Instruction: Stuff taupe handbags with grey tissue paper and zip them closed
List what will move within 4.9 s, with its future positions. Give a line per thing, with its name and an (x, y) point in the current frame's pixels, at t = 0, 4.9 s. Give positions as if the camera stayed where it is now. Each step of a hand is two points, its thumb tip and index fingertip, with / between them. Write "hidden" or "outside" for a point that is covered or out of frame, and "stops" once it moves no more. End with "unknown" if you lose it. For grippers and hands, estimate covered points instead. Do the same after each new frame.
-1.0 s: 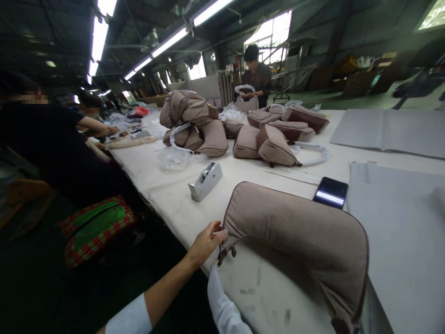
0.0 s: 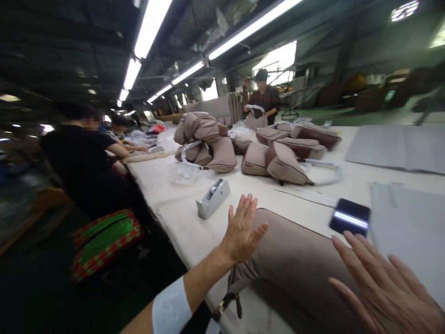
left hand: (269, 228)/(258, 204) outside

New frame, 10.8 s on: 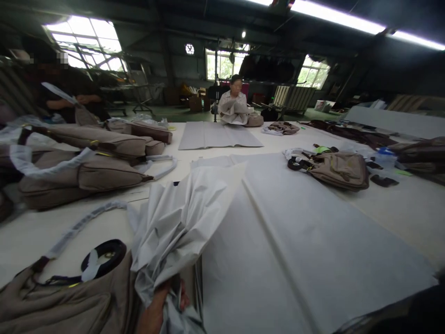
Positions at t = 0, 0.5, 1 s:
crumpled grey tissue paper: hidden (152, 241) (158, 228)
grey tissue paper sheet: (306, 237) (278, 227) (275, 225)
right hand: (234, 325)/(225, 316) (230, 235)/(231, 228) (232, 231)/(231, 227)

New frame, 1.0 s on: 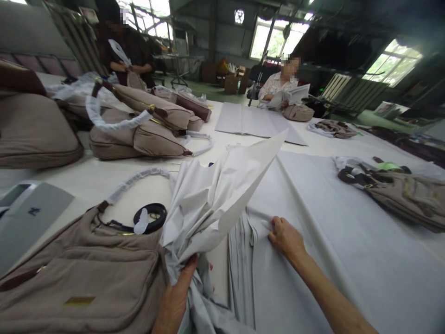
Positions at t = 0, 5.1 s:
taupe handbag with front pockets: (87, 278) (127, 317)
crumpled grey tissue paper: (209, 209) (210, 243)
left hand: (197, 253)/(204, 261) outside
right hand: (273, 231)/(272, 227) outside

